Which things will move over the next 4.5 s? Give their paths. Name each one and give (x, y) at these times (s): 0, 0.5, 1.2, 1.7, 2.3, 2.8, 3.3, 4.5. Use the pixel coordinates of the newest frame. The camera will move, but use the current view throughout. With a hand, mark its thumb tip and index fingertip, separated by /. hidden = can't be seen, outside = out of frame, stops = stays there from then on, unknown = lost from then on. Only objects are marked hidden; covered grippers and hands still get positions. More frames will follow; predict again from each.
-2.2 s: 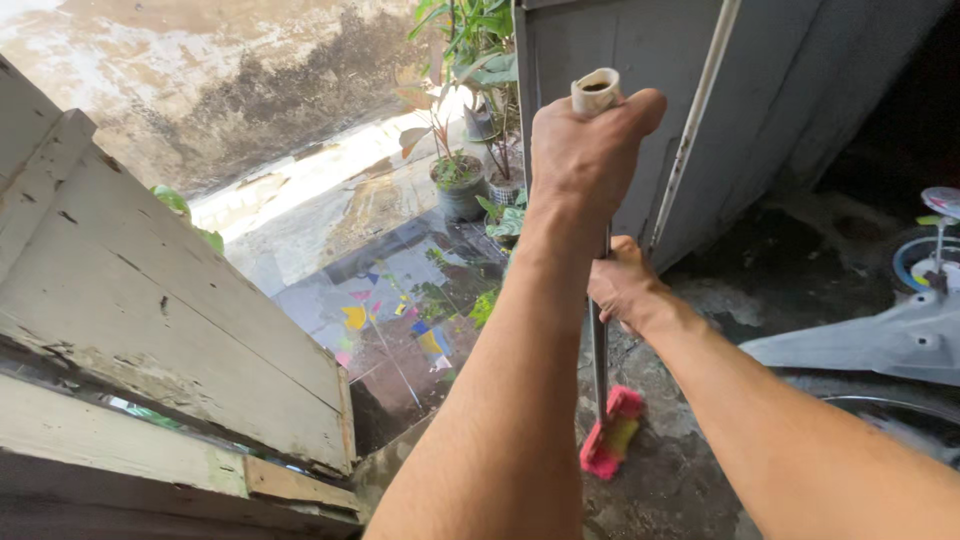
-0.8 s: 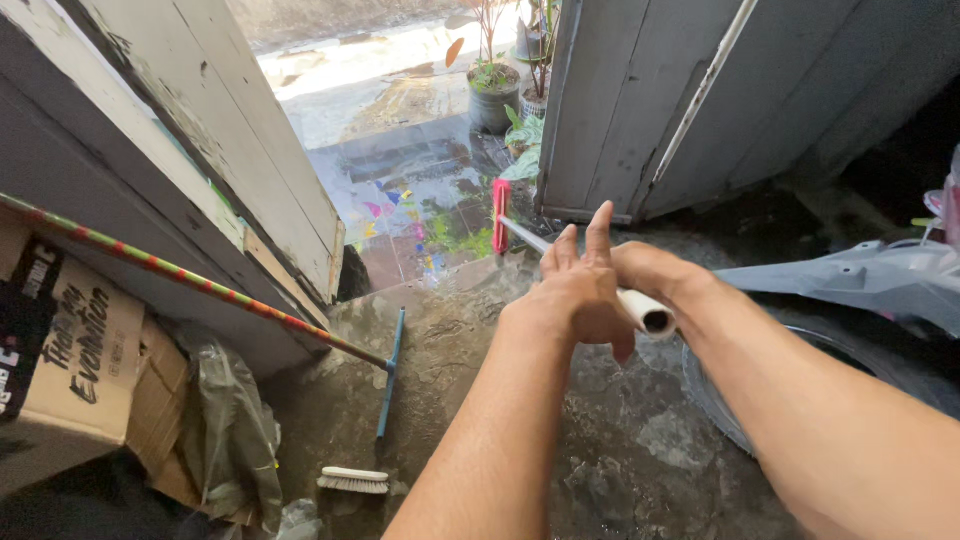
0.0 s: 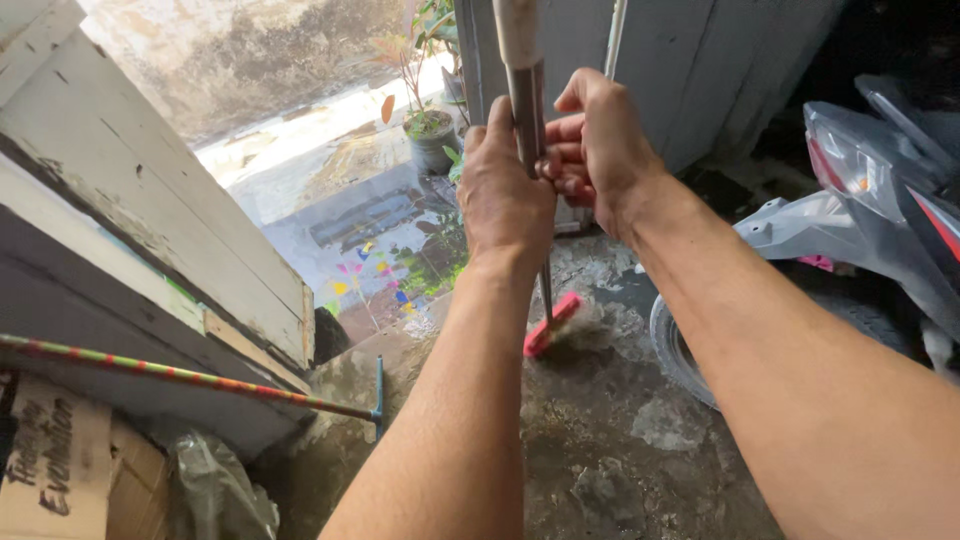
pink-headed broom with a metal handle: (537, 187) (564, 225) (549, 210) (508, 41) (496, 207) (487, 231) (581, 265) (562, 354)
left hand: (531, 170)/(521, 107) (542, 110)/(516, 84) (525, 72)/(510, 71) (526, 30)/outside (577, 197)/(578, 165) (576, 126)/(560, 99) outside/(581, 40) (664, 108)/(642, 144)
right hand: (558, 107)/(532, 143) (529, 197)/(548, 187) (521, 166)/(530, 159) (472, 79)/(463, 81) (525, 194)/(519, 195) (526, 166)/(512, 168) (559, 178)/(558, 174) (565, 266)/(568, 301)

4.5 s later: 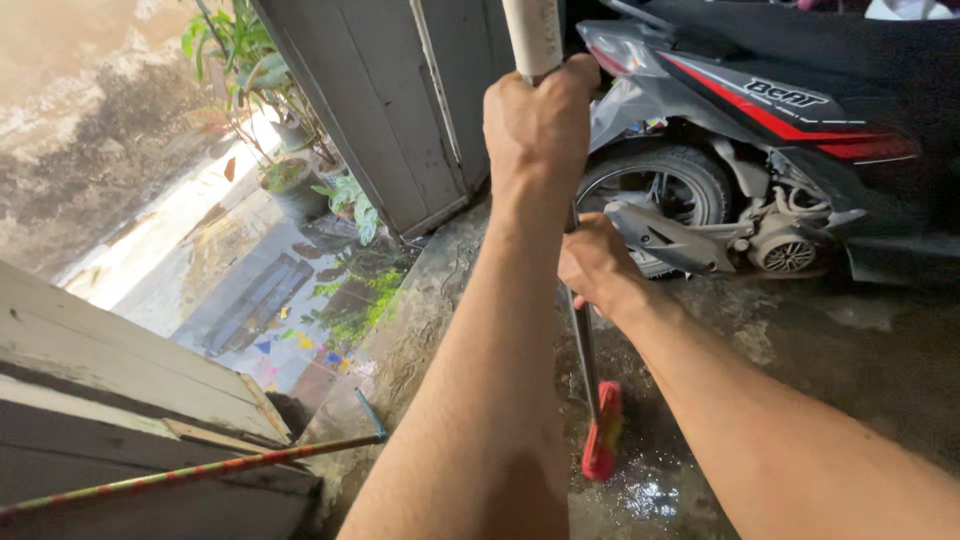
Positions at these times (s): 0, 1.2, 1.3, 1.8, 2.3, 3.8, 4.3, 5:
pink-headed broom with a metal handle: (576, 293) (669, 414) (661, 443) (482, 259) (399, 343) (230, 485) outside outside
left hand: (583, 61)/(571, 97) (667, 320)/(659, 331) (633, 269)/(628, 281) (479, 145)/(472, 157) (505, 321)/(480, 293) (330, 440)/(226, 488) outside outside
right hand: (538, 228)/(552, 257) (638, 417)/(654, 451) (600, 379)/(616, 412) (445, 261)/(452, 280) (418, 305)/(436, 310) (56, 457)/(66, 506) unknown

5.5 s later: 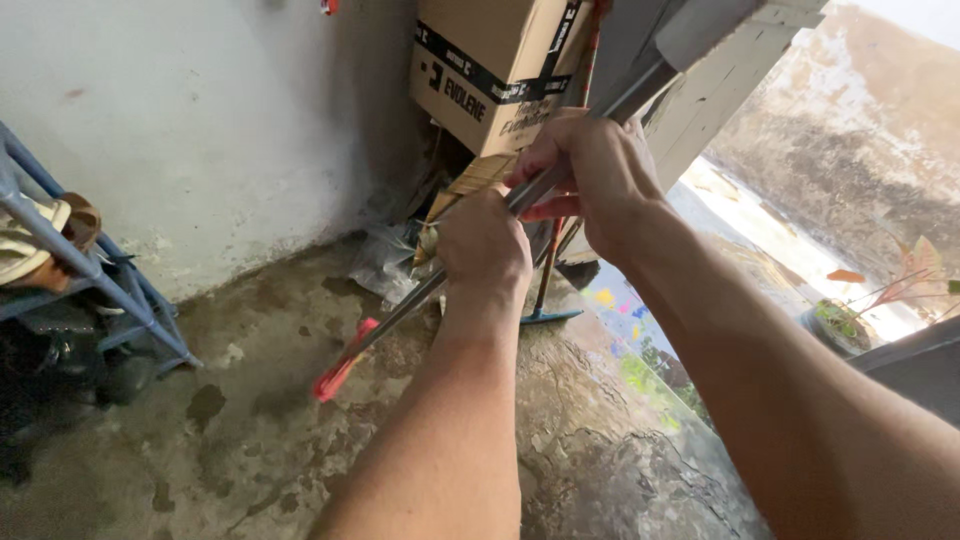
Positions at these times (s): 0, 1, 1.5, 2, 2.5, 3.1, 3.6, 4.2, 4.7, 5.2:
pink-headed broom with a metal handle: (518, 202) (564, 241) (581, 253) (528, 280) (770, 132) (720, 150) (152, 514) (250, 492) (697, 313) (885, 378)
left hand: (502, 208)/(505, 206) (559, 250)/(532, 273) (608, 226)/(596, 238) (531, 276)/(509, 292) (783, 141)/(729, 183) (725, 157)/(694, 173) (166, 502)/(164, 504) (282, 455)/(244, 491) (703, 310)/(638, 320) (889, 383)/(814, 387)
right hand: (539, 149)/(532, 156) (587, 194)/(581, 212) (693, 154)/(689, 160) (578, 220)/(576, 234) (825, 47)/(824, 68) outside (147, 434)/(134, 447) (257, 464)/(247, 449) (761, 273)/(756, 270) outside

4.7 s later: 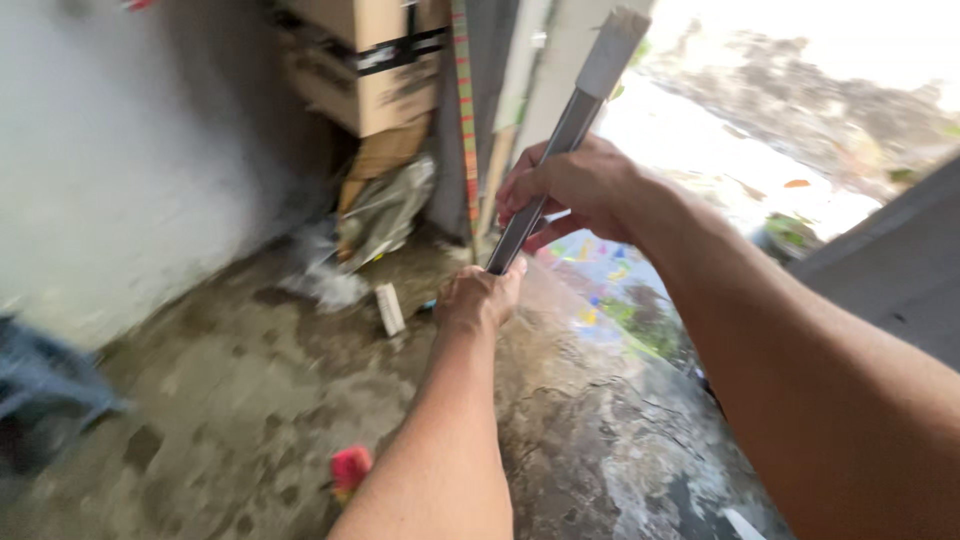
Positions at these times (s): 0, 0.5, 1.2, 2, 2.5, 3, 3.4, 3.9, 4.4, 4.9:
pink-headed broom with a metal handle: (502, 258) (687, 286) (713, 349) (711, 363) (694, 340) (697, 368) (728, 360) (734, 396) (748, 366) (753, 338)
left hand: (523, 259)/(483, 286) (707, 294)/(660, 316) (653, 342)/(656, 369) (726, 349)/(692, 369) (731, 343)/(704, 368) (738, 357)/(713, 387) (766, 358)/(749, 369) (769, 395)/(736, 404) (762, 372)/(743, 391) (760, 352)/(738, 376)
right hand: (509, 199)/(508, 199) (711, 231)/(713, 231) (689, 352)/(698, 348) (723, 371)/(714, 382) (703, 372)/(696, 384) (694, 383)/(694, 394) (708, 399)/(700, 400) (735, 431)/(727, 427) (728, 398)/(724, 404) (749, 371)/(734, 381)

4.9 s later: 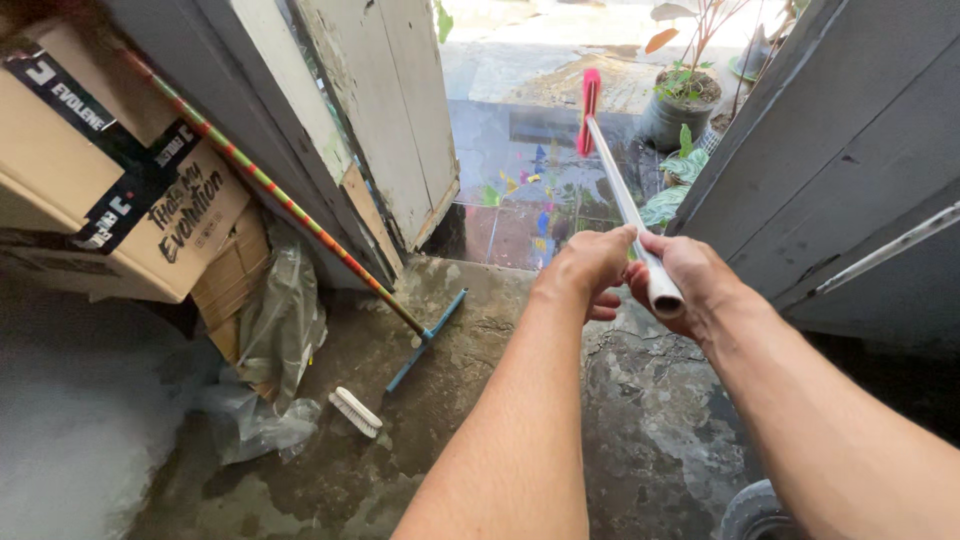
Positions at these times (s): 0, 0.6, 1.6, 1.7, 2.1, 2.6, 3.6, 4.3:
pink-headed broom with a metal handle: (626, 206) (580, 162) outside outside (590, 373) (539, 339) (218, 400) (215, 395)
left hand: (633, 227)/(631, 257) (562, 183)/(537, 152) unknown
right hand: (643, 237)/(634, 257) (627, 82)/(566, 132) outside outside (316, 301)/(356, 255) (431, 314)/(460, 277) (112, 306)/(178, 273) (154, 301)/(194, 279)

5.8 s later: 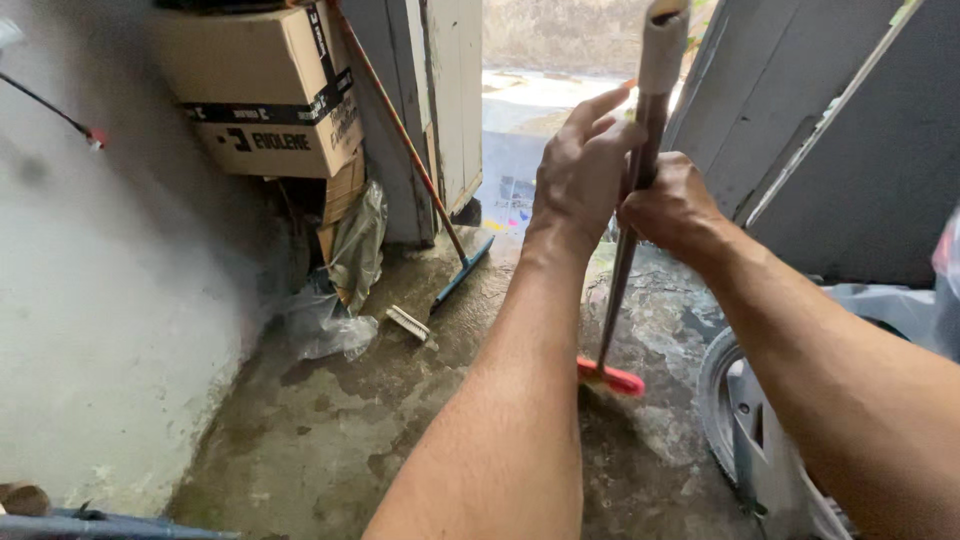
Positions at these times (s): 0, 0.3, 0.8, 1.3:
pink-headed broom with a metal handle: (627, 237) (639, 242) (657, 333) outside
left hand: (633, 133)/(617, 95) (624, 259)/(603, 201) (674, 350)/(667, 331) outside
right hand: (613, 203)/(616, 206) (651, 205)/(642, 196) (657, 328)/(660, 273) outside

